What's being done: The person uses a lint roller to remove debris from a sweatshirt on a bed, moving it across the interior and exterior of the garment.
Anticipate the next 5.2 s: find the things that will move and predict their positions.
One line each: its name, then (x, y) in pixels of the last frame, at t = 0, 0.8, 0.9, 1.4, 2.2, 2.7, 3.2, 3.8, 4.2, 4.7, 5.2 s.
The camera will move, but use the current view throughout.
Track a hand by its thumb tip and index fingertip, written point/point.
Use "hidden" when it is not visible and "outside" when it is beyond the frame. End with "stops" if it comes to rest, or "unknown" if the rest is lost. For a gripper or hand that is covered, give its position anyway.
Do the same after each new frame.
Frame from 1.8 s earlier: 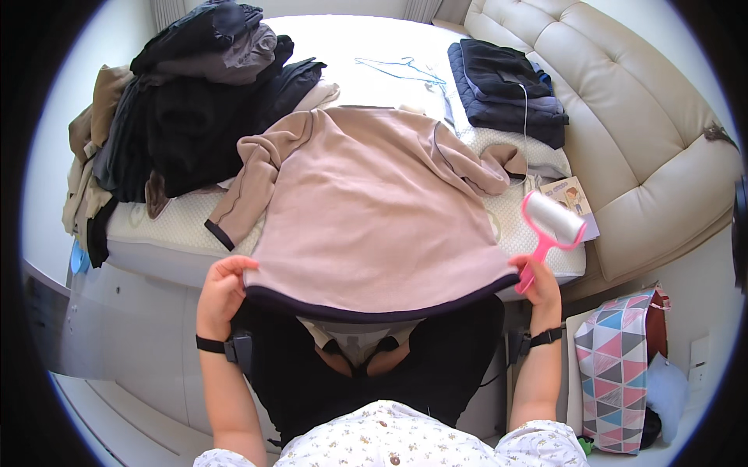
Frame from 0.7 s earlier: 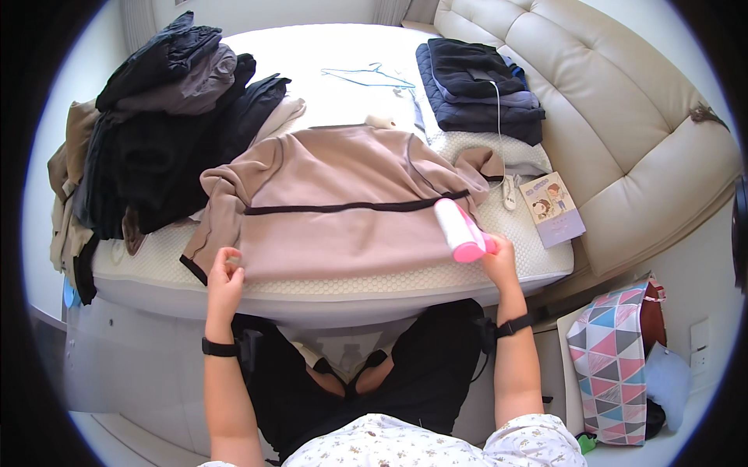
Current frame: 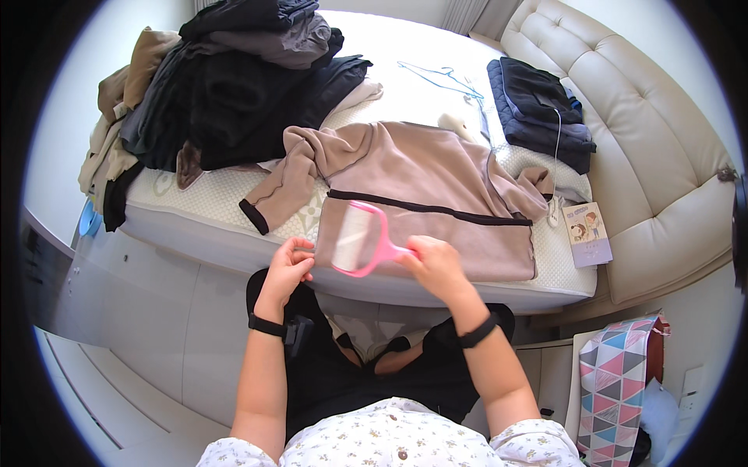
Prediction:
pink lint roller: (368, 243) (422, 256) (463, 260) (540, 250) (333, 213) (368, 175) (382, 230) (495, 248) (511, 254) (546, 265) (532, 235)
beige sweatshirt with black trim: (411, 203) (424, 203) (423, 204) (423, 202) (410, 197) (412, 193) (428, 199) (434, 204) (440, 201) (439, 204) (435, 205)
left hand: (312, 260)/(312, 247) (305, 259)/(298, 252) (302, 260)/(295, 252) (312, 252)/(311, 244) (319, 249)/(307, 238) (310, 240)/(305, 219) (352, 238)/(332, 204) (352, 241)/(341, 204) (355, 243)/(342, 202) (357, 243)/(343, 200) (406, 217)/(407, 204)
right hand: (390, 259)/(413, 256) (437, 261)/(452, 265) (478, 266)/(494, 272) (556, 256)/(566, 270) (349, 210)/(375, 219) (401, 165)/(405, 204) (400, 226)/(415, 232) (512, 247)/(522, 259) (528, 253)/(536, 265) (561, 266)/(571, 282) (527, 259)/(530, 257)

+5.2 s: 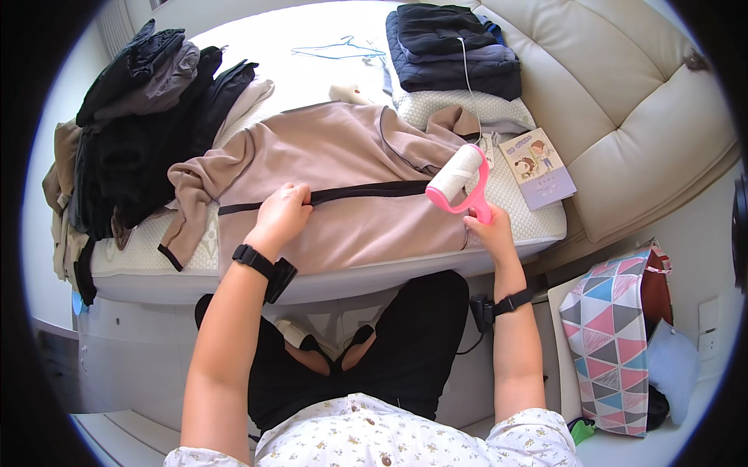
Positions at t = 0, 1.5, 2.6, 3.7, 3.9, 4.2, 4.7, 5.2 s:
pink lint roller: (464, 187) (334, 237) (376, 212) (421, 196) (427, 212) (446, 219) (411, 133) (389, 141)
beige sweatshirt with black trim: (337, 187) (330, 185) (321, 186) (320, 185) (320, 197) (329, 213) stops
left hand: (306, 210)/(305, 195) (291, 267)/(284, 221) (297, 266)/(288, 217) (238, 245)/(223, 220) (225, 260)/(216, 233) (235, 279)/(225, 251) (193, 215)/(188, 192) (191, 205)/(190, 198)
right hand: (464, 217)/(468, 214) (351, 230)/(372, 235) (391, 207)/(424, 212) (440, 227)/(443, 222) (451, 242)/(455, 236) (460, 243)/(469, 238) (423, 155)/(428, 153) (414, 156)/(419, 157)

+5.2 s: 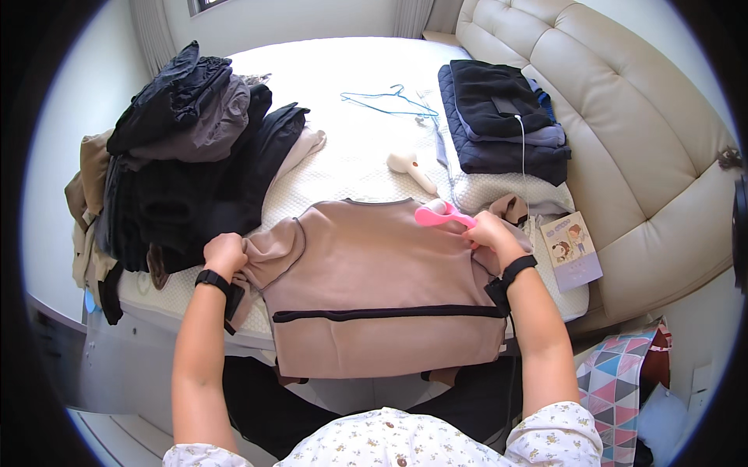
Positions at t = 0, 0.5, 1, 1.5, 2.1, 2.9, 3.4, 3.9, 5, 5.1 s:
pink lint roller: (442, 216) (497, 216) (515, 237) (508, 232) (525, 230) (521, 237) (513, 241) (515, 245) (290, 289) (299, 287)
beige sweatshirt with black trim: (380, 284) (391, 280) (406, 282) (406, 283) (409, 282) (404, 281) (408, 281) (402, 281) (366, 284) (371, 282)
left hand: (241, 259)/(238, 250) (335, 206)/(336, 200) (383, 223)/(381, 221) (394, 243)/(387, 223) (385, 214)/(391, 201) (342, 206)/(347, 192) (394, 201)/(395, 175) (361, 218)/(355, 190) (284, 335)/(279, 328) (283, 333)/(281, 326)
right hand: (464, 234)/(468, 234) (504, 243)/(508, 245) (521, 261)/(526, 255) (512, 262)/(514, 259) (530, 261)/(535, 256) (531, 265)/(539, 261) (524, 269)/(533, 262) (528, 272)/(534, 263) (309, 297)/(315, 282) (321, 294)/(327, 281)

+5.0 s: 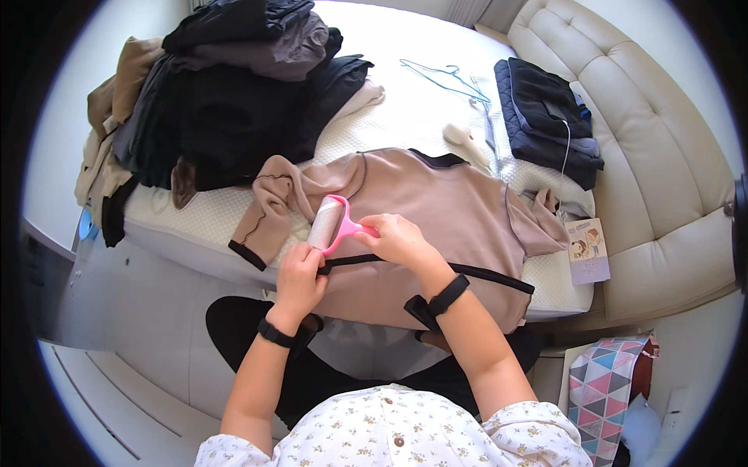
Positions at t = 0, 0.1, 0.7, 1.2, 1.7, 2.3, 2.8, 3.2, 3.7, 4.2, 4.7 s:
pink lint roller: (338, 225) (346, 226) (483, 247) (556, 246) (407, 223) (390, 125) (430, 142) (365, 168) (510, 193) (487, 169) (523, 237)
beige sweatshirt with black trim: (418, 233) (424, 233) (424, 239) (434, 242) (431, 234) (428, 231) (415, 235) (413, 238) (424, 244) (432, 241) (430, 240)
left hand: (320, 274)/(319, 265) (319, 270)/(321, 262) (318, 268)/(317, 260) (321, 259)/(324, 244) (326, 241)/(339, 198) (340, 236)/(328, 174) (337, 179)/(333, 179) (327, 186)/(321, 182) (324, 190)/(319, 186) (368, 189)/(377, 175) (363, 213)/(375, 185)
right hand: (358, 237)/(364, 224) (370, 236)/(375, 225) (506, 254)/(504, 252) (569, 270)/(572, 265) (418, 241)/(419, 223) (398, 132)/(403, 127) (449, 160)/(455, 151) (395, 167)/(391, 157) (529, 192)/(524, 185) (498, 186)/(497, 176) (552, 243)/(548, 232)

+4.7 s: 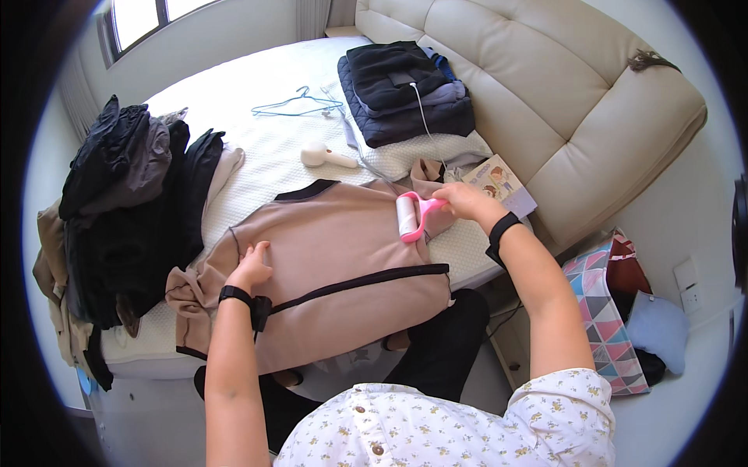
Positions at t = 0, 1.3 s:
pink lint roller: (416, 215) (354, 191)
beige sweatshirt with black trim: (337, 263) (311, 270)
left hand: (266, 272)/(266, 241) (180, 336)/(164, 329)
right hand: (449, 205)/(439, 196) (384, 200)/(388, 189)

